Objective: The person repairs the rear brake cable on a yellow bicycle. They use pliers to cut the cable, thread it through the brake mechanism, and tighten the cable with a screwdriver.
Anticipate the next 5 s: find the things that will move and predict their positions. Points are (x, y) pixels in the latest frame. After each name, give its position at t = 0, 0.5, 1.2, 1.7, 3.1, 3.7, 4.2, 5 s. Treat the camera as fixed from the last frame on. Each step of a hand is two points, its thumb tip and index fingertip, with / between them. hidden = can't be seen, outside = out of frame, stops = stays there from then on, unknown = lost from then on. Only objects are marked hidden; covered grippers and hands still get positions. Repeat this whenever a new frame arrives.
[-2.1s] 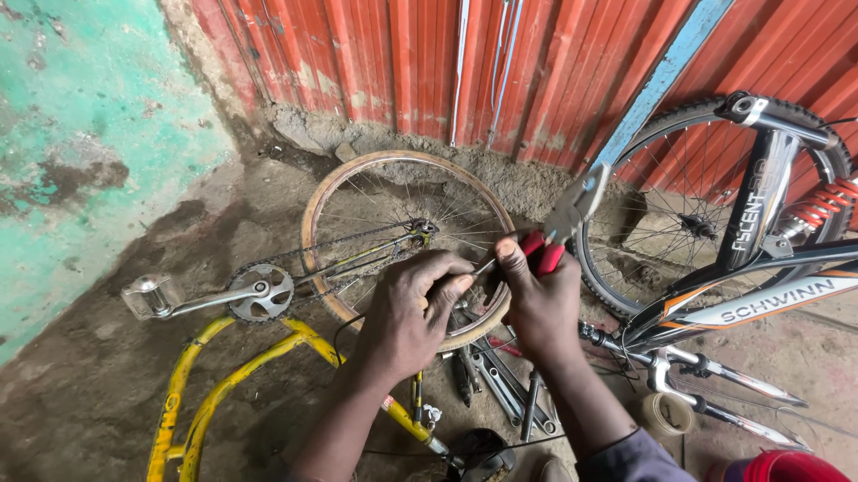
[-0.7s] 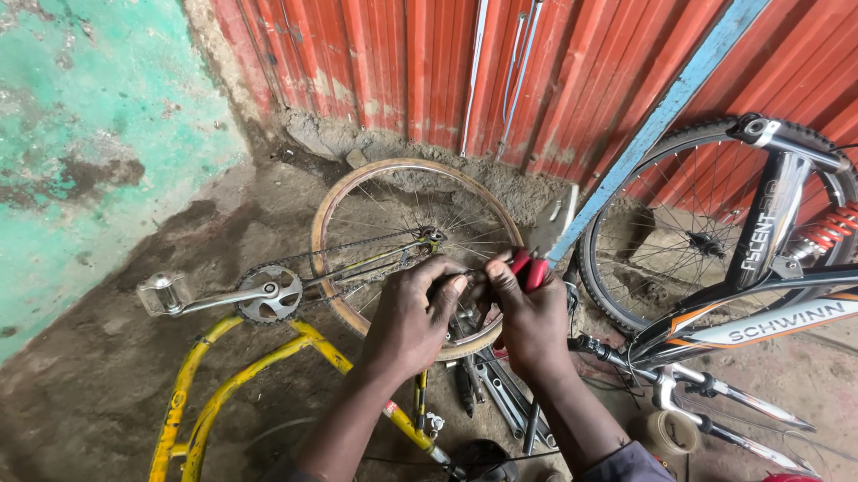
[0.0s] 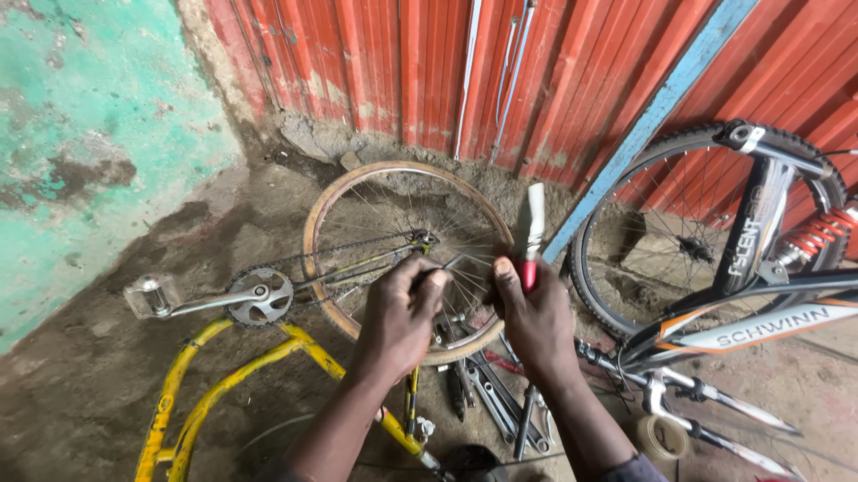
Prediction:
red-handled pliers: (532, 250) (473, 284) (451, 289) (449, 292) (511, 365) (507, 367) (512, 359) (500, 378)
black cable housing: (440, 269) (431, 249) (417, 270) (418, 275) (367, 369) (373, 360) (384, 348) (379, 314)
thin steel brake cable: (469, 258) (453, 227) (264, 455) (259, 456) hidden hidden hidden hidden
left hand: (436, 282)/(448, 286) (429, 276)/(428, 249) (427, 285)/(426, 281) (424, 277)/(422, 283) (391, 280)/(405, 288) (390, 306)/(406, 322) (397, 280)/(410, 306) (335, 231)/(370, 254)
right hand: (490, 263)/(490, 286) (464, 313)/(462, 320) (443, 320)/(445, 334) (445, 322)/(455, 329) (529, 376)/(542, 382) (527, 388)/(535, 374) (526, 379)/(547, 387) (398, 375)/(390, 350)

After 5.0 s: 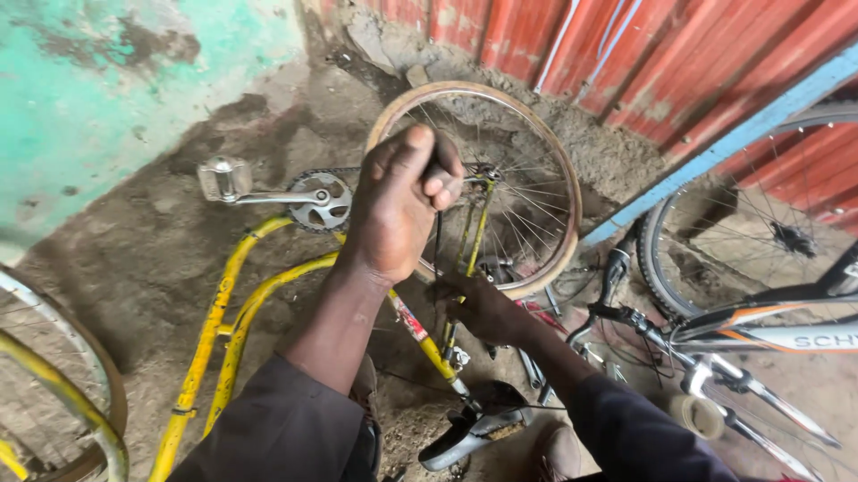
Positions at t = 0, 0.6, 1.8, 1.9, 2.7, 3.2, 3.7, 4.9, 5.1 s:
black cable housing: (437, 241) (394, 259) (235, 321) (242, 312) (228, 271) (227, 269) (253, 278) (245, 326) (246, 327)
thin steel brake cable: hidden hidden (405, 287) (402, 290) (371, 308) (367, 320) (385, 379) (378, 333) (382, 336)
left hand: (422, 129)/(455, 167) (382, 313)/(370, 313) (376, 293)/(381, 293) (365, 297)/(371, 289) (330, 312)/(345, 314) (338, 322)/(343, 325) (350, 331)/(355, 332) (348, 341)/(337, 341) (364, 342)/(358, 347)
right hand: (438, 308)/(432, 281) (407, 205)/(387, 201) (427, 297)/(426, 298) (425, 299)/(423, 303) (388, 325)/(390, 322) (387, 335)/(392, 341) (381, 340)/(384, 343) (390, 334)/(390, 335) (394, 341)/(394, 344)

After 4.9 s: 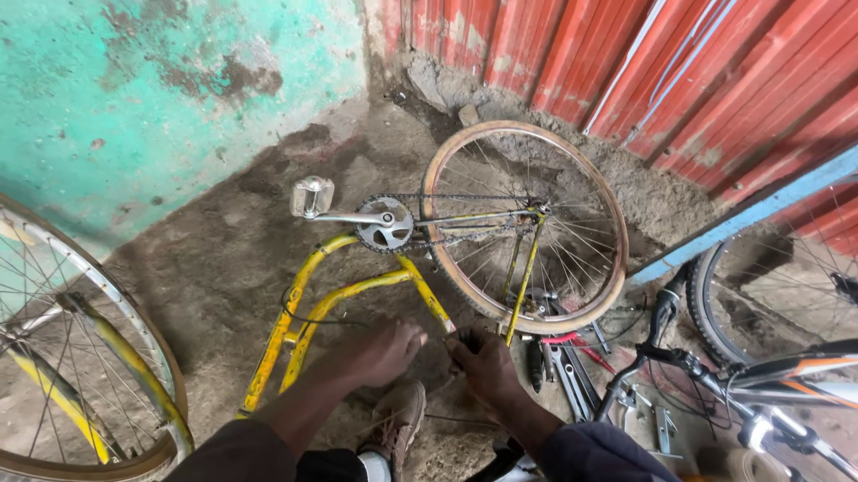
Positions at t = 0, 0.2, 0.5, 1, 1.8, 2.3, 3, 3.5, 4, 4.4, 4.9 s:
black cable housing: (322, 321) (321, 323) (279, 325) (330, 342) (327, 324) (381, 334) (555, 255) (572, 256) (460, 276) (605, 259) (471, 267)
thin steel brake cable: (440, 343) (442, 346) (443, 385) (456, 389) (434, 385) hidden hidden (366, 364) (389, 353) (616, 259) (396, 365)
left hand: (411, 347)/(401, 345) (426, 349)/(418, 354) (423, 342)/(422, 350) (424, 346)/(424, 354) (421, 376)/(413, 379) (327, 265)/(337, 281) (533, 278)/(522, 291) (565, 273)/(568, 258) (579, 243)/(590, 244) (601, 252)/(615, 265) (603, 245)/(610, 258)
right hand: (451, 345)/(450, 346) (453, 352)/(452, 355) (450, 348)/(448, 352) (443, 363)/(445, 354) (441, 397)/(432, 389) (446, 403)/(442, 407) (608, 257)/(589, 221) (600, 264)/(600, 251) (625, 268)/(625, 257) (625, 273)/(626, 261) (619, 268)/(617, 281)

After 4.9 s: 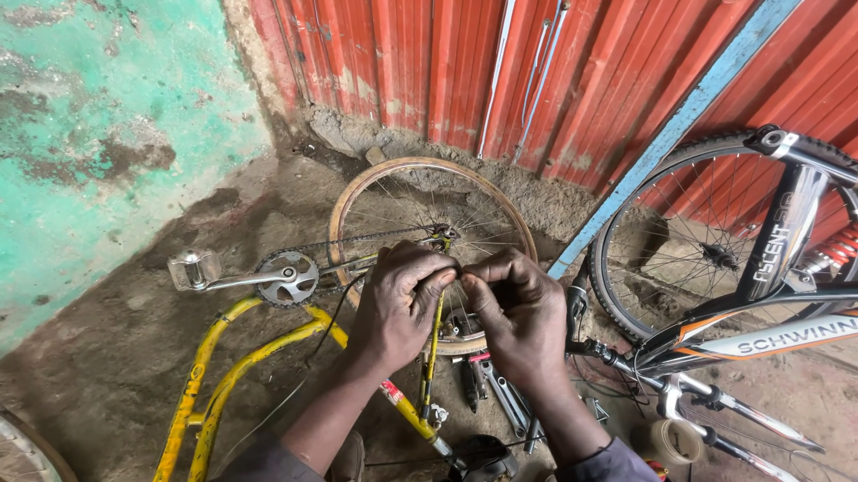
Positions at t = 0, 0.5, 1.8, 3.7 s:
black cable housing: (338, 305) (415, 357) (438, 361) (285, 342)
thin steel brake cable: (275, 410) (461, 281) (462, 291) (575, 242)
left hand: (445, 264)/(457, 274) (455, 274)/(456, 311) (446, 282)/(443, 329) (347, 301)/(348, 309)
right hand: (462, 280)/(464, 291) (478, 275)/(477, 287) (483, 288)/(481, 298) unknown

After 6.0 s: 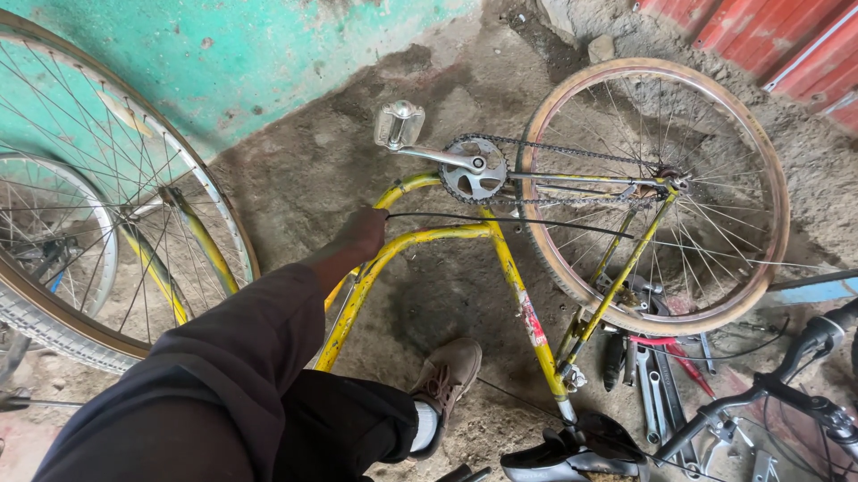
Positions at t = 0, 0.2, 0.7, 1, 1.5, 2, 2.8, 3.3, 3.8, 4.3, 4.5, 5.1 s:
black cable housing: (509, 220) (510, 218) (513, 225) (532, 232) (548, 257) (523, 259) (534, 262) (513, 239) (503, 251) (542, 258) (531, 255) (537, 229)
thin steel brake cable: hidden hidden hidden (767, 270) outside (740, 365) (667, 374) (619, 391) (724, 359) (691, 353) (686, 358) (652, 349)
left hand: (381, 225)/(384, 214) (382, 224)/(384, 212) (392, 225)/(390, 223) (412, 231)/(408, 229) (669, 300)/(681, 286) (622, 320)/(620, 322) (565, 340)/(567, 342) (563, 346)/(569, 343) (607, 360)/(596, 350) (678, 378)/(677, 359) (661, 362)/(662, 358) (625, 337)/(634, 335)

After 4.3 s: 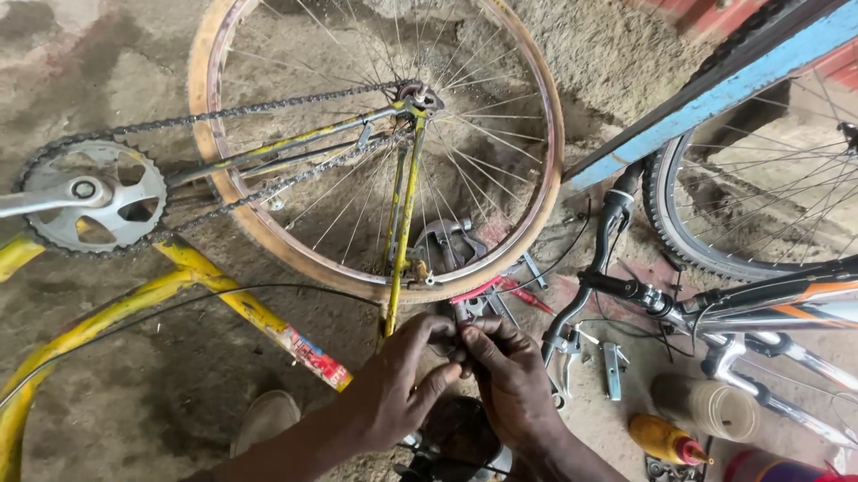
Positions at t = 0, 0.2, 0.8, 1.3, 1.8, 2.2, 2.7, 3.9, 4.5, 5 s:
black cable housing: (194, 299) (186, 296) (176, 250) (184, 248) (186, 248) (176, 250) (172, 256) (151, 339) (156, 342) (150, 356)
thin steel brake cable: (463, 315) (462, 321) (426, 326) (428, 334) (426, 336) (422, 347) (426, 362) (405, 350) (404, 352) (410, 349)
left hand: (451, 365)/(451, 330) (435, 343)/(436, 337) (388, 331)/(395, 324) (389, 335)/(400, 327) (388, 336)/(397, 329) (396, 342)/(403, 338) (416, 377)/(416, 363) (392, 355)/(389, 344) (372, 354)/(377, 350) (378, 356)/(378, 350)
right hand: (468, 341)/(463, 334) (458, 342)/(453, 335) (466, 349)/(455, 335) (460, 354)/(465, 341) (458, 358)/(460, 343) (444, 364)/(449, 355) (431, 369)/(439, 362) (407, 362)/(413, 354) (413, 360)/(419, 361) (413, 360)/(420, 360)

